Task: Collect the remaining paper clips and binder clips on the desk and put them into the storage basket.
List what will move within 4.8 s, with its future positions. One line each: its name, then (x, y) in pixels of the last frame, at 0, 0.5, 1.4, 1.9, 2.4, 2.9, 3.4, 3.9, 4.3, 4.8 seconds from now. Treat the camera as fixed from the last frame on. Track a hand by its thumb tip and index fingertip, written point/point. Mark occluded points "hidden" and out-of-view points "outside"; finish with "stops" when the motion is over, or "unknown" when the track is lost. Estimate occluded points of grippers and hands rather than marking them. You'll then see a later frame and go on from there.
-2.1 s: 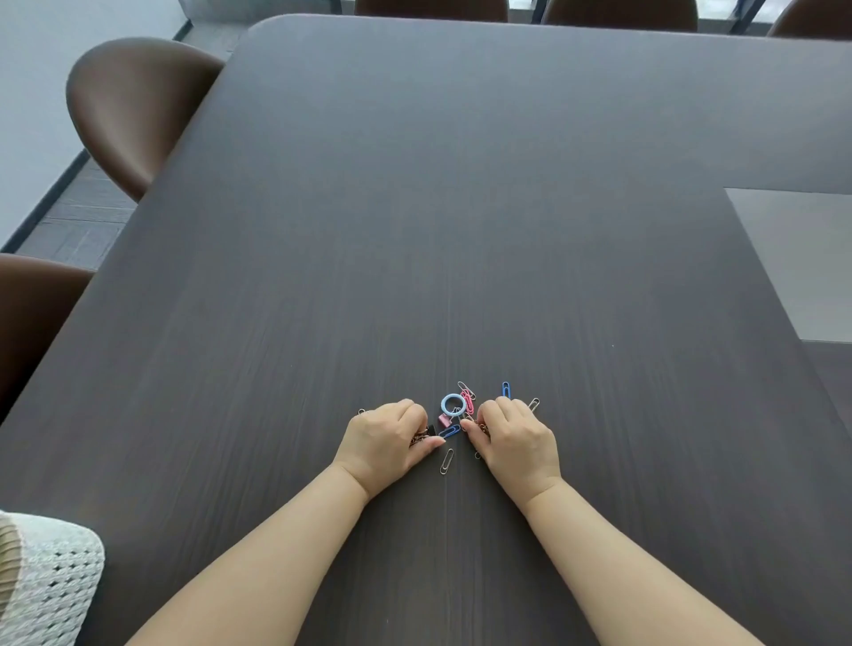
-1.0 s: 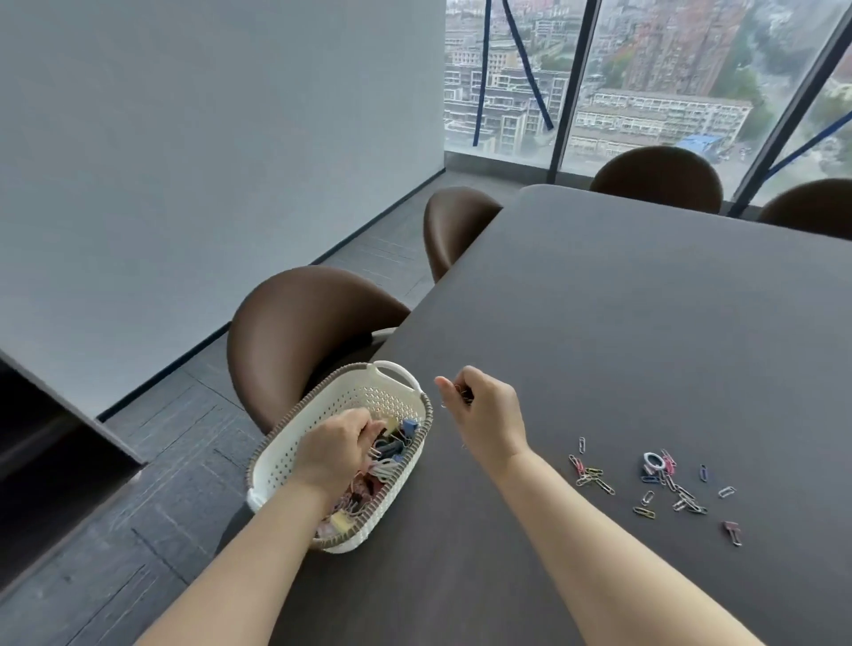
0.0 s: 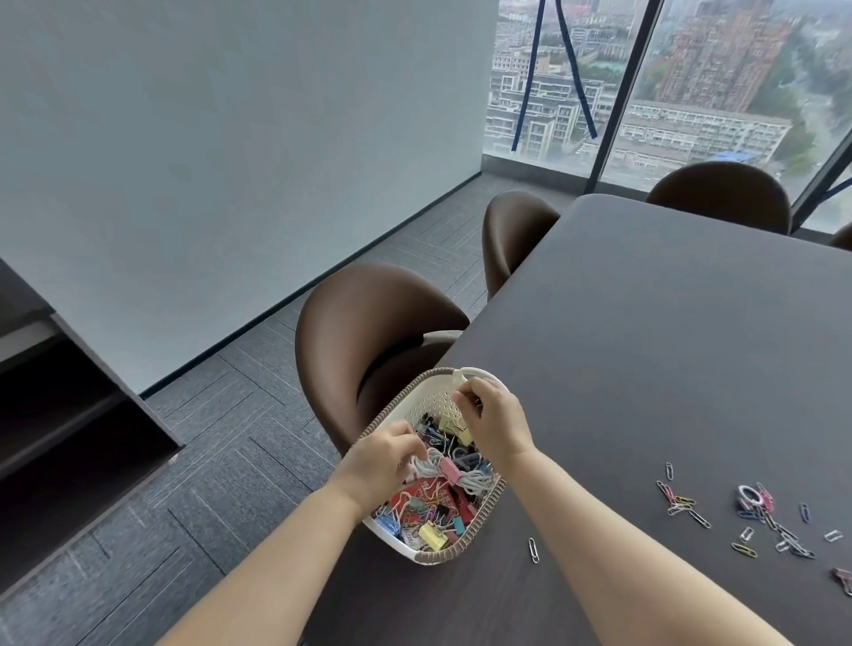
small bunch of colored paper clips: (678, 501) (678, 501) (678, 501) (691, 509) (691, 512) (690, 516) (690, 522) (690, 516) (620, 440) (442, 448)
bunch of clips with blue ring: (755, 502) (755, 502) (755, 502) (755, 502) (750, 509) (739, 551) (752, 550) (762, 548) (734, 471) (497, 392)
left hand: (409, 460)/(422, 457) (439, 450)/(433, 449) (587, 558)/(540, 502) (714, 540)/(684, 477) (714, 504)/(704, 484) (712, 519)/(691, 499) (715, 516)/(680, 514) (709, 514)/(674, 520) (641, 428)/(611, 446) (459, 452)/(462, 444)
right hand: (456, 393)/(459, 403) (492, 409)/(481, 384) (721, 587)/(734, 547) (778, 575)/outside (754, 525)/(742, 472) (738, 539)/(744, 530) (757, 533)/(779, 558) (758, 532)/(786, 561) (708, 445)/(735, 479) (482, 376)/(490, 397)

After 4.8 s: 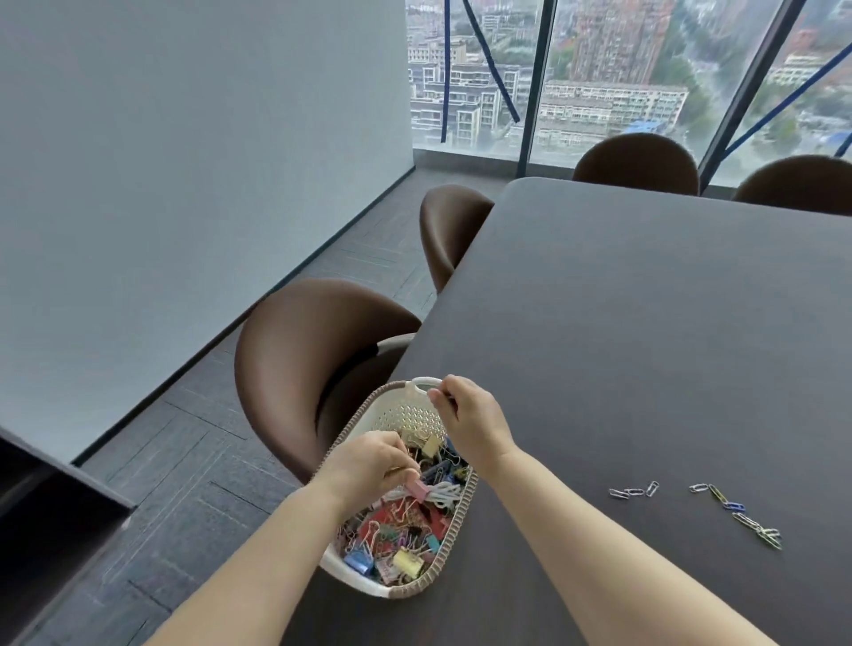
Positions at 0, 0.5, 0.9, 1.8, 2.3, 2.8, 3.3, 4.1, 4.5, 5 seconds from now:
small bunch of colored paper clips: (403, 469) (369, 486) hidden hidden hidden hidden hidden hidden hidden hidden
bunch of clips with blue ring: (450, 401) (436, 410) (434, 433) hidden hidden hidden hidden hidden hidden hidden
few silver paper clips: (630, 493) (630, 493) (630, 493) (630, 493) (667, 492) (673, 502) (681, 505) (679, 504) (655, 458) (379, 479)
yellow, blue and silver paper clips: (733, 507) (733, 507) (733, 507) (733, 507) (735, 509) (739, 528) (738, 516) (761, 523) (760, 480) (456, 429)
left hand: (420, 470)/(424, 460) (382, 478)/(389, 472) (375, 481)/(370, 481) (628, 518)/(617, 489) (670, 506)/(661, 473) (690, 511)/(666, 490) (695, 501)/(663, 501) (695, 493)/(659, 503) (681, 451)/(647, 464) (405, 475)/(391, 477)
right hand: (431, 388)/(442, 408) (414, 396)/(433, 427) (425, 427)/(424, 431) (804, 556)/(786, 542) (743, 520)/(747, 492) (719, 524)/(727, 503) (724, 501)/(751, 527) (752, 517)/(777, 547) (741, 473)/(779, 508) (434, 419)/(459, 439)

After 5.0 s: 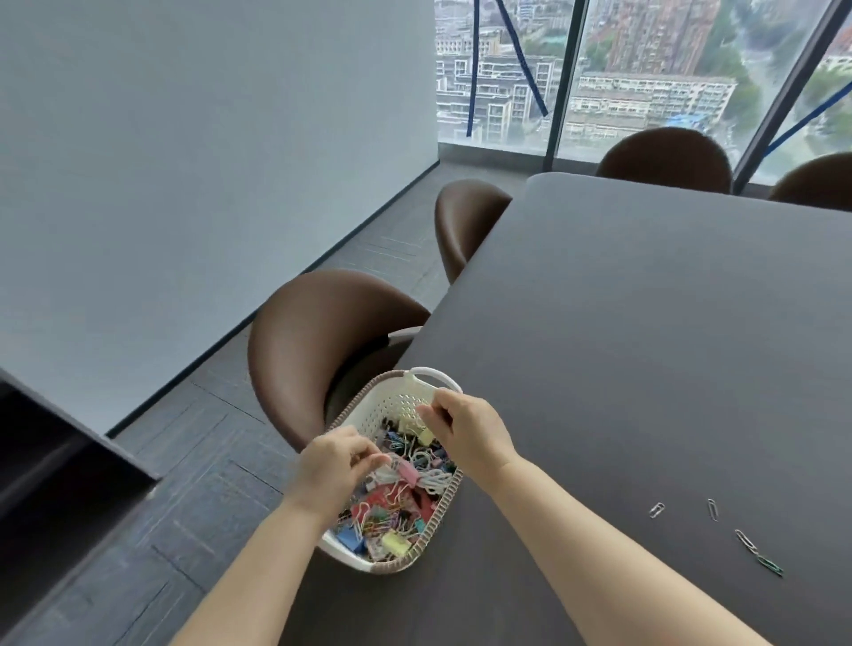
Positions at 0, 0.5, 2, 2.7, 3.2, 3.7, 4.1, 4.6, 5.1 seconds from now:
yellow, blue and silver paper clips: (441, 417) (450, 442) hidden hidden hidden hidden hidden hidden hidden
pair of paper clips: (656, 510) (656, 510) (709, 509) (716, 520) (714, 520) (708, 525) (634, 475) (378, 463) hidden
green and silver paper clips: (759, 554) (759, 554) (756, 540) (772, 535) (783, 541) (779, 548) (737, 509) (448, 429) hidden
left hand: (390, 458)/(378, 459) (378, 463)/(381, 457) (705, 509)/(717, 497) (708, 509)/(704, 507) (720, 518)/(712, 512) (706, 521)/(697, 521) (642, 481)/(630, 483) (380, 469)/(384, 451) (371, 476)/(367, 469)
right hand: (420, 406)/(443, 427) (442, 437)/(444, 439) (743, 551)/(749, 541) (742, 560)/(763, 561) (768, 540)/(778, 545) (757, 571)/(781, 567) (719, 509)/(709, 498) (444, 434)/(433, 421) (431, 410)/(430, 376)

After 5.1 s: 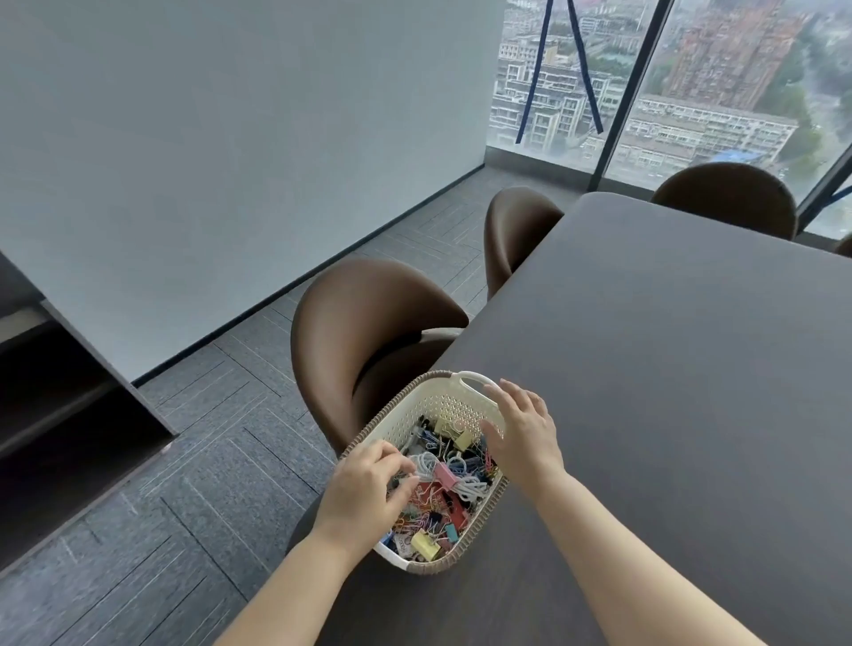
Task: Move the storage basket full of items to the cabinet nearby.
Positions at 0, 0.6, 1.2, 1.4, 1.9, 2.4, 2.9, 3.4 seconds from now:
white woven storage basket: (429, 473) (396, 507) (133, 521) outside outside outside outside outside
left hand: (420, 474)/(415, 467) (331, 587)/(273, 542) outside outside outside outside outside outside
right hand: (482, 417)/(484, 383) (500, 480)/(496, 465) (192, 478)/(203, 461) outside/(10, 443) outside outside outside outside

